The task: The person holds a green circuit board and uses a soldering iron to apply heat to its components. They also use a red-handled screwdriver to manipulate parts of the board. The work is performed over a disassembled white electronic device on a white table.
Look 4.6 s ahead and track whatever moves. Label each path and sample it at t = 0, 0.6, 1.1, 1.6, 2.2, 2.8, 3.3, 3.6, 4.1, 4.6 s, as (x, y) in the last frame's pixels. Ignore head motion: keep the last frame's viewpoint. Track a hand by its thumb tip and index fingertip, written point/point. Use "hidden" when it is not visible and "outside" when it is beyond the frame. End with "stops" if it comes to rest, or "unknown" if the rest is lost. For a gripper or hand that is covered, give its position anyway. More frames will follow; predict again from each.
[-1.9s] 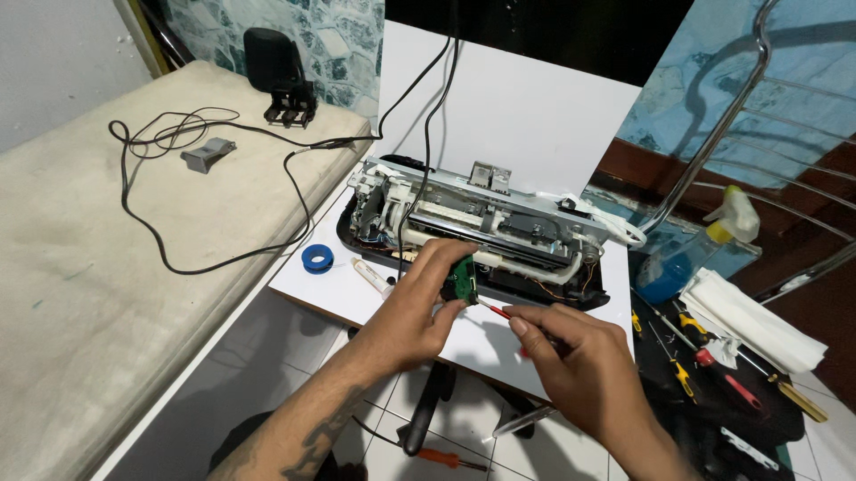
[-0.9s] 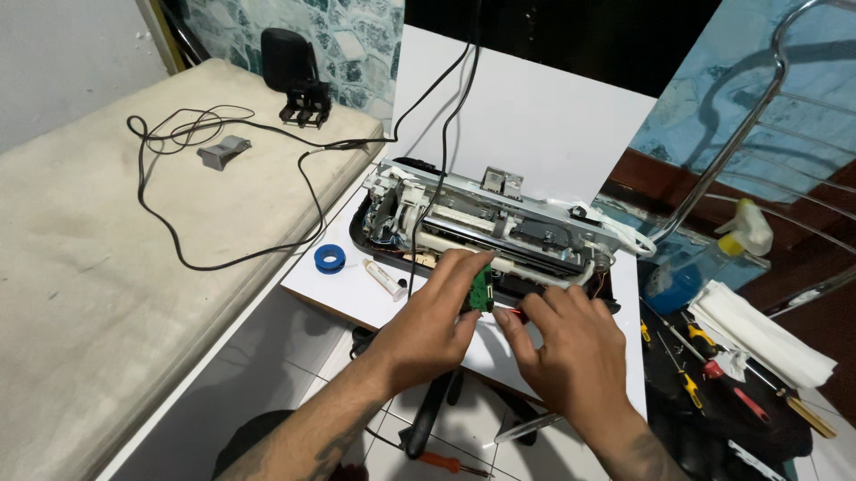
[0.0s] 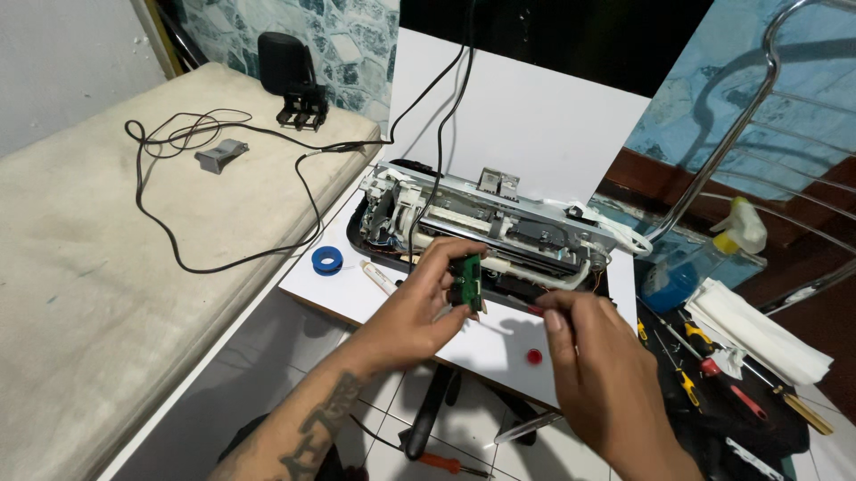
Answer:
green circuit board: (469, 283) (471, 288) (480, 300) (482, 299) (469, 284) (471, 287) (473, 289) (474, 287) (476, 287) (466, 280)
small red tester screwdriver: (538, 311) (511, 326) (516, 330) (518, 330) (521, 334) (516, 334) (519, 337) (525, 340) (517, 321) (507, 305)
left hand: (468, 312)/(486, 252) (469, 312)/(492, 263) (466, 319)/(504, 276) (471, 321)/(505, 273) (477, 313)/(484, 257) (476, 314)/(484, 259) (478, 317)/(488, 262) (485, 317)/(484, 257) (494, 309)/(472, 270) (489, 296)/(458, 266)
right hand: (553, 321)/(540, 311) (521, 344)/(509, 321) (522, 335)/(511, 331) (523, 338)/(520, 341) (533, 346)/(516, 330) (528, 347)/(520, 325) (531, 347)/(519, 341) (536, 351)/(526, 329) (524, 336)/(521, 317) (511, 317)/(512, 301)

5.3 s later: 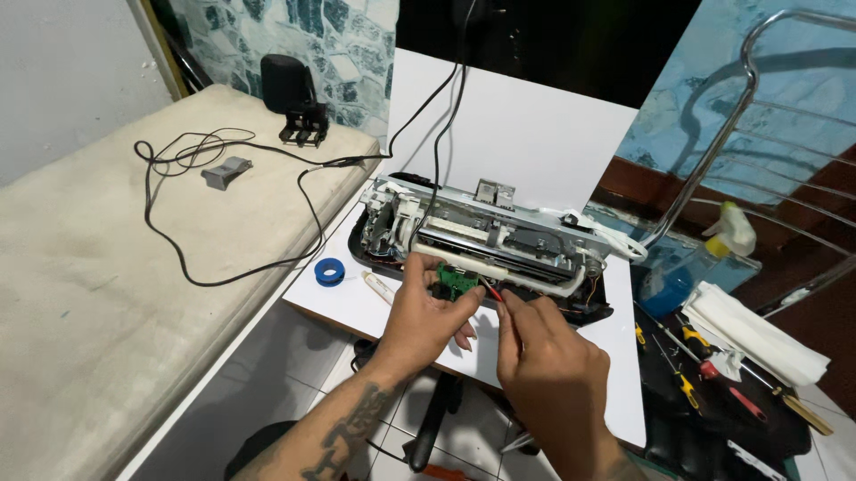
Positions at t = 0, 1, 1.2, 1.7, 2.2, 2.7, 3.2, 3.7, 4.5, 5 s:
green circuit board: (457, 282) (460, 286) (458, 285) (460, 291) (457, 293) (458, 297) (462, 299) (456, 291) (465, 296) (458, 285)
small red tester screwdriver: (498, 297) (503, 302) (502, 302) (506, 307) (504, 311) (500, 314) (507, 324) (518, 313) (531, 306) (662, 311)
left hand: (480, 288)/(445, 273) (485, 297)/(451, 274) (483, 297)/(450, 275) (484, 302)/(453, 277) (475, 303)/(447, 281) (475, 311)/(437, 277) (481, 314)/(443, 276) (476, 304)/(436, 272) (503, 317)/(445, 309) (495, 305)/(441, 265)
right hand: (501, 306)/(505, 292) (512, 313)/(506, 299) (511, 313)/(503, 307) (516, 317)/(507, 311) (509, 310)/(504, 332) (506, 315)/(501, 335) (514, 321)/(495, 328) (525, 317)/(516, 322) (541, 312)/(529, 321) (664, 323)/(666, 316)

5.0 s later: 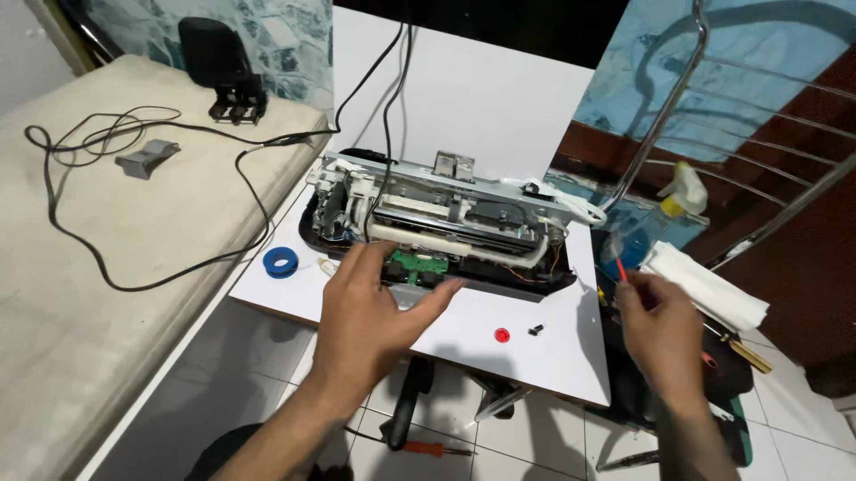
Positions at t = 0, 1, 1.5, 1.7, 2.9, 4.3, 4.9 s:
green circuit board: (417, 266) (436, 288) (465, 309) (450, 299) (456, 295) (456, 294) (463, 297)
small red tester screwdriver: (623, 274) (576, 309) hidden hidden (570, 319) stops
left hand: (457, 284)/(399, 245) (486, 308)/(411, 305) (516, 351)/(457, 303) (487, 329)/(429, 282) (483, 311)/(429, 284) (488, 317)/(430, 271) (491, 329)/(443, 259)
right hand: (625, 286)/(627, 278) (570, 314)/(584, 314) (545, 312)/(519, 286) (494, 298)/(481, 281) (498, 291)/(479, 278) (502, 289)/(481, 274) (499, 281)/(493, 285)

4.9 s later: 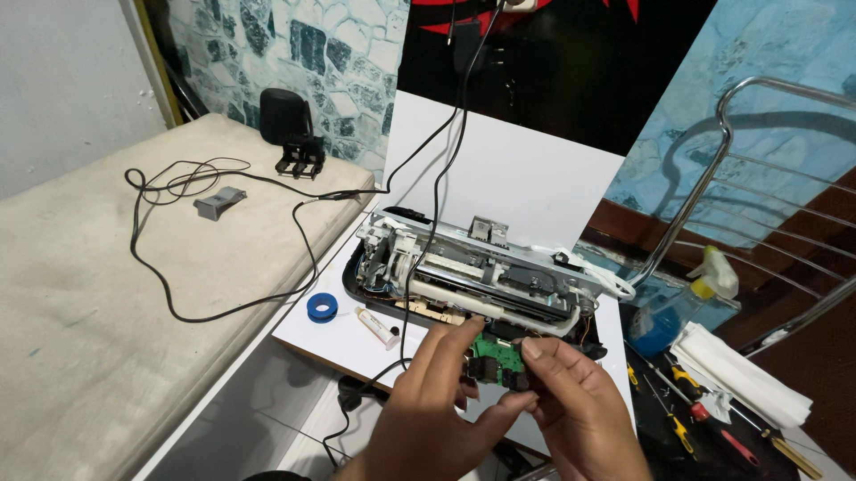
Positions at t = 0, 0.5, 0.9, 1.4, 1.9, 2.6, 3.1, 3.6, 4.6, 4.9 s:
green circuit board: (498, 361) (493, 353) (498, 359) (467, 333) (471, 339) (440, 296) (442, 301) (440, 293) (402, 264) (409, 265)
orange soldering iron: outside outside outside outside outside outside (443, 476) (445, 470) (493, 471) outside
left hand: (527, 395)/(484, 322) (522, 390)/(482, 312) (522, 398)/(488, 319) (438, 303)/(477, 344) (443, 298)/(466, 356) (425, 285)/(442, 292) (428, 298)/(445, 286) (432, 288)/(431, 300) (392, 271)/(392, 259) (405, 275)/(409, 256)
right hand: (531, 348)/(524, 351) (545, 343)/(520, 329) (537, 354)/(520, 338) (524, 402)/(508, 418) unknown

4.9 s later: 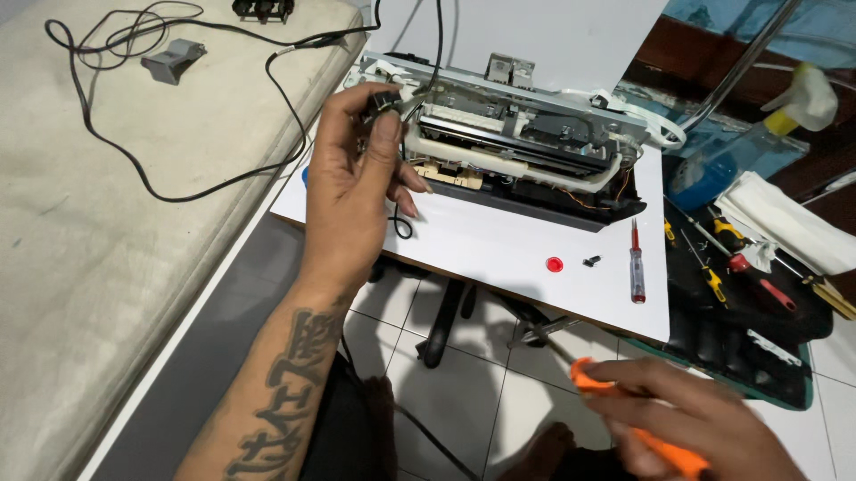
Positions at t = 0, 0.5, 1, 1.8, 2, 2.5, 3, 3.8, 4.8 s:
green circuit board: (396, 106) (466, 169) (488, 175) (505, 189) (501, 184) (517, 202) (522, 214) stops
orange soldering iron: (609, 394) (685, 292) (702, 246) (752, 234) (697, 260) (678, 274) (665, 272) stops
left hand: (390, 119)/(395, 95) (452, 165)/(453, 151) (472, 174)/(471, 185) (500, 219)/(496, 138) (503, 221)/(500, 147) (519, 242)/(513, 169) (521, 258)/(522, 182) stops
right hand: (620, 450)/(580, 407) (705, 325)/(713, 302) (732, 259)/(716, 236) (771, 247)/(769, 230) (720, 270)/(712, 255) (685, 281)/(696, 268) (675, 276)/(677, 265) stops

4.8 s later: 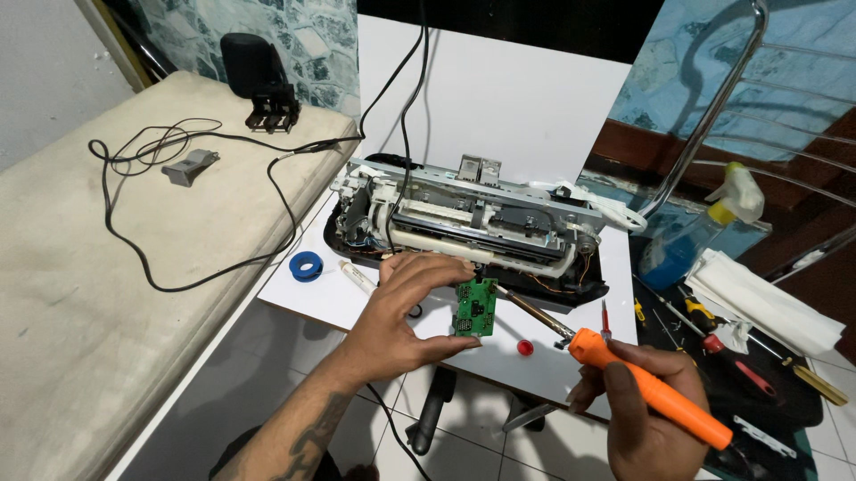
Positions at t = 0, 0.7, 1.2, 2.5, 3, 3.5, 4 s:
green circuit board: (476, 306) (473, 307) (439, 262) (442, 275) (444, 281) stops
orange soldering iron: (609, 358) (588, 368) (625, 327) (550, 349) (546, 349) stops
left hand: (477, 347)/(472, 277) (472, 346)/(471, 275) (416, 289)/(446, 233) (449, 302)/(445, 248) stops
right hand: (617, 358)/(619, 350) (591, 377)/(601, 364) (590, 369)/(597, 334) (554, 368)/(561, 358) (549, 363)/(555, 360) stops

